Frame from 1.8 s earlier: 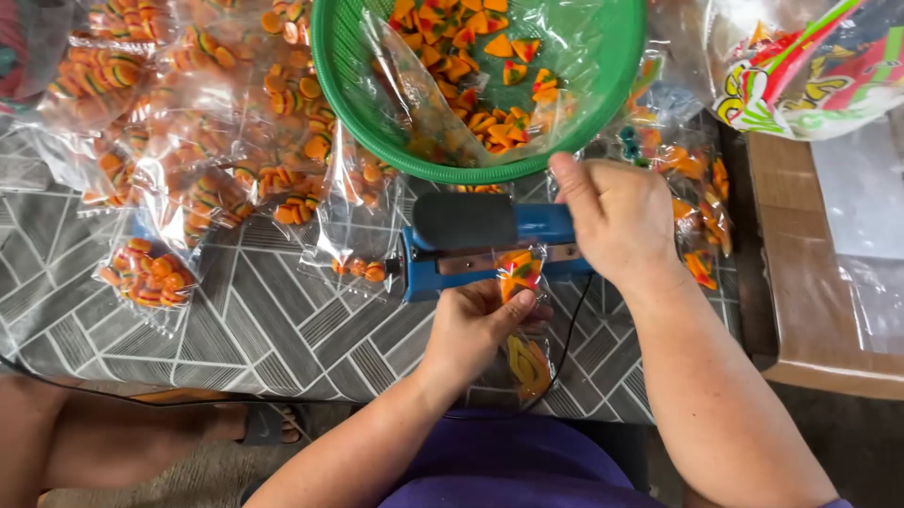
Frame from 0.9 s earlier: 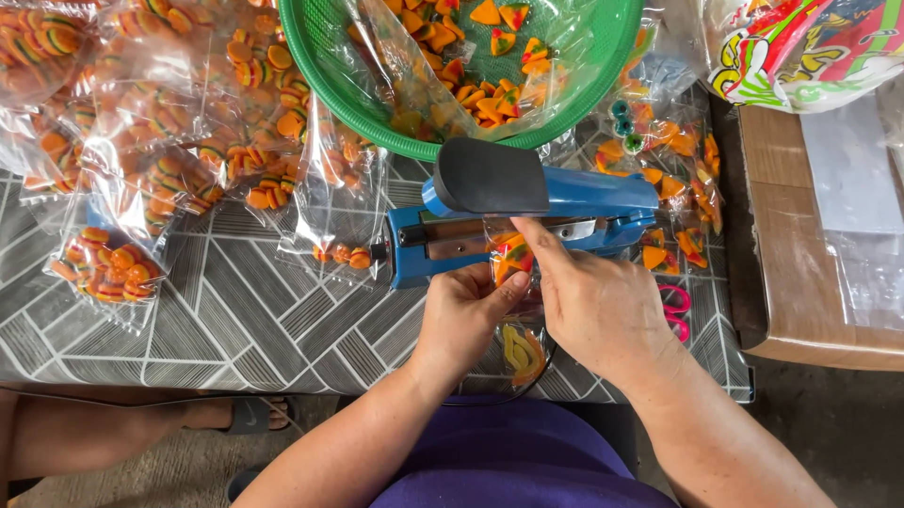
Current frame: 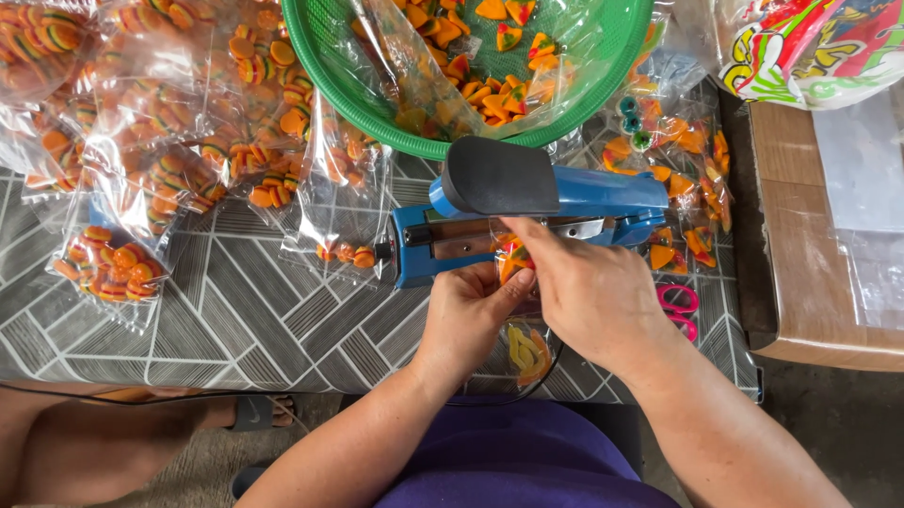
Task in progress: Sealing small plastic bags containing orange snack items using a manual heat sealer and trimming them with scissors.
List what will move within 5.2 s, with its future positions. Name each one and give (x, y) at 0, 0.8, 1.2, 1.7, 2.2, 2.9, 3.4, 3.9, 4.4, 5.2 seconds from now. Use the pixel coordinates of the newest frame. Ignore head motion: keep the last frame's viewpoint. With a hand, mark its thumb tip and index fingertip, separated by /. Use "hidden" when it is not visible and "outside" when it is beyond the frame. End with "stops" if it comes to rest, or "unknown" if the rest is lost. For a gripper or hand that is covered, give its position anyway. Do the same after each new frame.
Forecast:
left hand: (540, 268)/(535, 283) (531, 270)/(541, 281) (531, 269)/(541, 282) (529, 280)/(534, 277) (530, 274)/(539, 280) (534, 274)/(543, 280) (533, 273)/(540, 282) (532, 278)/(531, 299) (539, 277)/(532, 301) (541, 271)/(545, 290)
right hand: (543, 248)/(509, 218) (581, 271)/(538, 215) (585, 269)/(550, 213) (542, 273)/(508, 218) (662, 245)/(647, 235) (558, 249)/(512, 202) (546, 261)/(496, 202) (533, 248)/(497, 221) (516, 210)/(478, 187) (506, 219)/(504, 205)

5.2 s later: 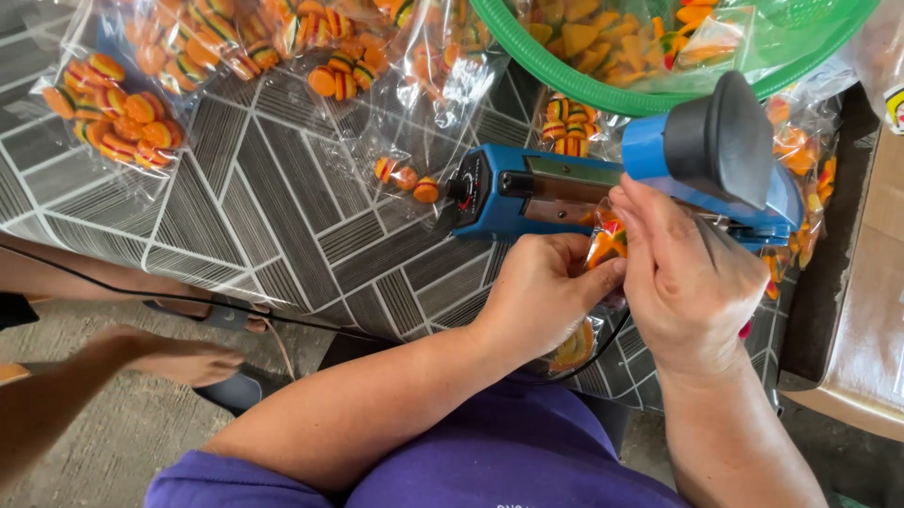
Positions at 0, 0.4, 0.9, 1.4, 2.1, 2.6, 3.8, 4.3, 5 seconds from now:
small clear bag of orange triangle gummies: (607, 241) (614, 240) (606, 242) (630, 291) (679, 317) (677, 328) (594, 272) (620, 245) (648, 257)
small clear bag with yellow gummy: (571, 349) (578, 347) (577, 343) (587, 355) (645, 368) (656, 372) (530, 386) (544, 356) (556, 367)
pink-handled scissors: (743, 330) (743, 330) (743, 330) hidden hidden hidden (687, 319) (693, 355) (653, 391)
left hand: (624, 263)/(619, 284) (620, 273)/(617, 288) (637, 263)/(624, 273) (638, 315)/(646, 286) (704, 324)/(703, 321) (689, 320)/(678, 326) (566, 340)/(605, 316) (595, 330)/(638, 283) (607, 342)/(662, 301)
right hand: (622, 198)/(632, 181) (649, 230)/(677, 226) (653, 213)/(647, 215) (695, 285)/(709, 275) (694, 325)/(768, 300) (717, 328)/(792, 295) (725, 354)/(730, 321) (702, 390)/(708, 335) (672, 450)/(619, 363)

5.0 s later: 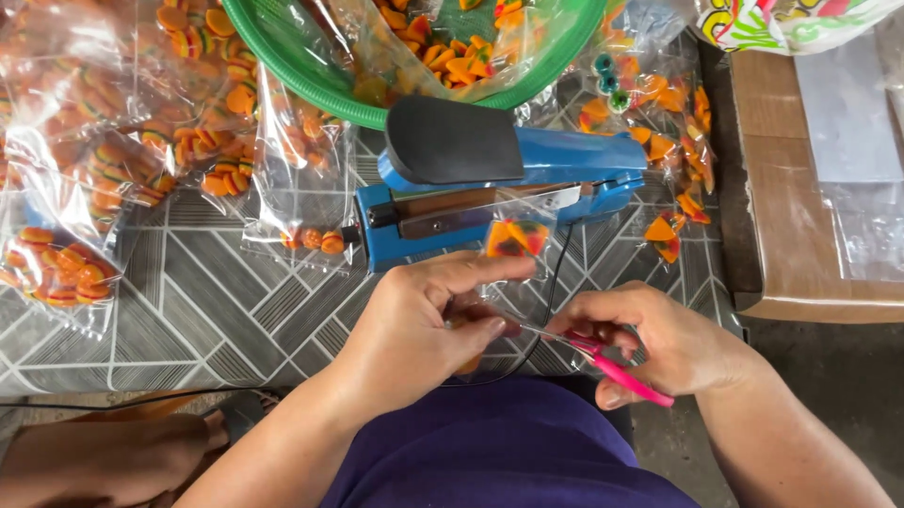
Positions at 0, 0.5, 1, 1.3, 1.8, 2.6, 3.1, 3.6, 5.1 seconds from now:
small clear bag of orange triangle gummies: (516, 238) (531, 247) (538, 253) (543, 260) (551, 265) (639, 304) (653, 314) (663, 320) (509, 359)
small clear bag with yellow gummy: (468, 361) (473, 372) (478, 383) (481, 391) (484, 394) (581, 359) (658, 145) stops
pink-handled scissors: (593, 354) (604, 349) (601, 346) (592, 348) (589, 347) (743, 397) (753, 362) (733, 340) (664, 275)
left hand: (499, 325)/(530, 274) (509, 337)/(545, 268) (511, 338)/(552, 279) (523, 348)/(552, 283) (524, 352)/(559, 291) (601, 367)/(660, 331) (714, 225)/(730, 237) (654, 379)/(636, 391) (481, 324)/(486, 277)
right hand: (596, 404)/(549, 339) (597, 391)/(555, 340) (597, 389)/(557, 329) (588, 389)/(554, 339) (588, 390)/(554, 350) (735, 419)/(707, 388) (756, 380)/(733, 350) (717, 358)/(737, 338) (494, 303)/(468, 318)

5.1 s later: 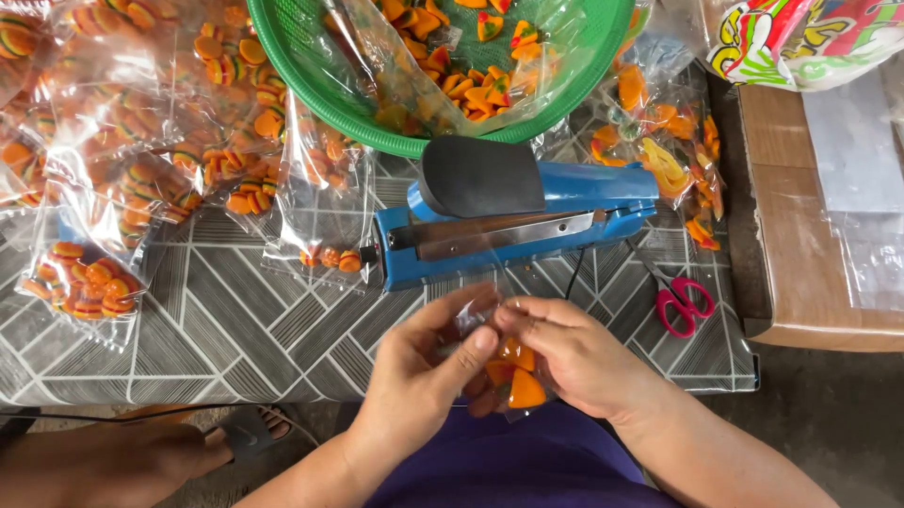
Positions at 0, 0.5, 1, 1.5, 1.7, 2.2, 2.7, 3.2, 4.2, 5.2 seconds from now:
blue heat sealer with black handle: (514, 212) (514, 212) (514, 212) (514, 212) (514, 212) (514, 212) (505, 220) (505, 222) stops
small clear bag of orange triangle gummies: (514, 371) (463, 279) (485, 270) (476, 275) (472, 282) (487, 256) (495, 259) (496, 260) (498, 267) (498, 268)
left hand: (489, 336)/(494, 291) (375, 196)/(364, 132) (483, 298)/(480, 311) (502, 294)/(503, 303) (499, 290)/(510, 302) (502, 271)/(514, 280) (507, 274)/(524, 274) (507, 272)/(525, 274) (524, 297)/(525, 285) (527, 301)/(524, 286)
right hand: (501, 316)/(475, 330) (483, 279)/(481, 269) (508, 275)/(512, 269) (445, 309)/(464, 229) (433, 245)/(448, 207) (678, 152)/(633, 143) (505, 129)/(578, 176) (489, 143)/(568, 193) (485, 149)/(559, 202) (487, 148)/(556, 200)

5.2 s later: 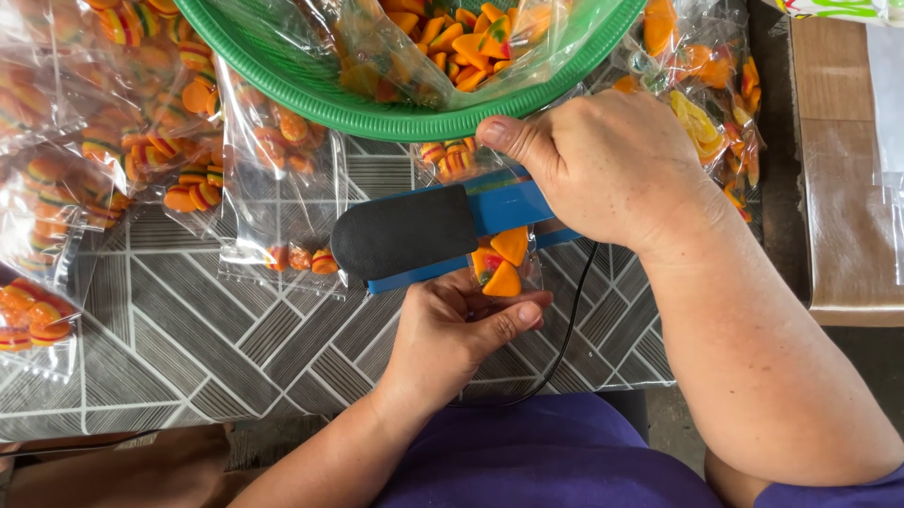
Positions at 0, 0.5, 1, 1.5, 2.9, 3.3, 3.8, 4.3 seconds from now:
left hand: (539, 312)/(534, 287) (536, 307)/(537, 291) (525, 302)/(531, 286) (527, 301)/(533, 287) (526, 299)/(536, 288) (516, 308)/(518, 314) (527, 304)/(537, 284) (532, 344)/(471, 245)
right hand: (487, 123)/(572, 183) (483, 124)/(589, 192) (547, 84)/(533, 147) (573, 303)/(559, 245) (551, 255)/(547, 256) (507, 280)/(461, 238) (592, 267)/(562, 232) (545, 260)/(555, 300)

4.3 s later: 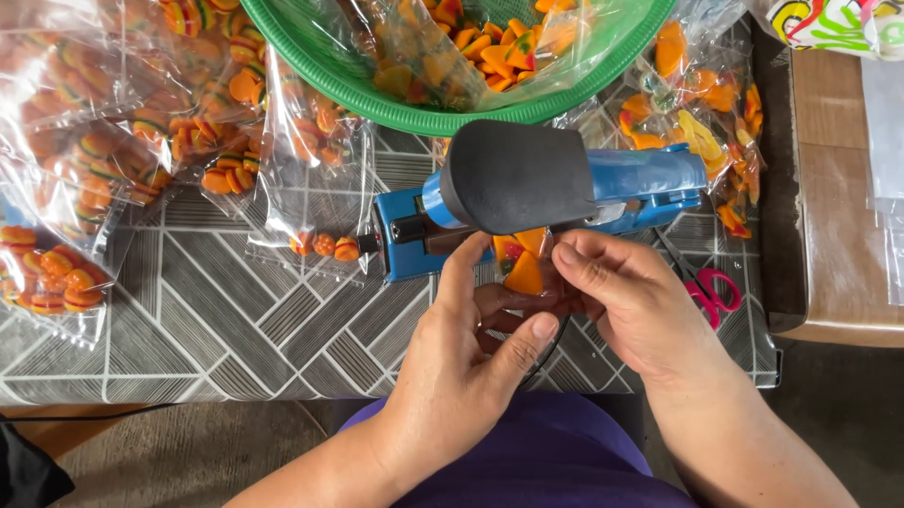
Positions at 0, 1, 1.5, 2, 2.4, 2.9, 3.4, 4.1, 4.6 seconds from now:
left hand: (550, 321)/(494, 232) (502, 266)/(502, 246) (518, 271)/(487, 298) (529, 257)/(507, 350) (506, 240)/(500, 295) (554, 314)/(526, 241) (541, 286)/(506, 243) (515, 262)/(512, 249) (490, 263)/(529, 238)
right hand: (562, 251)/(569, 289) (551, 256)/(522, 246) (551, 254)/(524, 255) (547, 259)/(520, 260) (545, 260)/(520, 263) (544, 257)/(521, 248) (546, 254)/(574, 275) (573, 240)/(581, 242) (558, 219)/(565, 273)

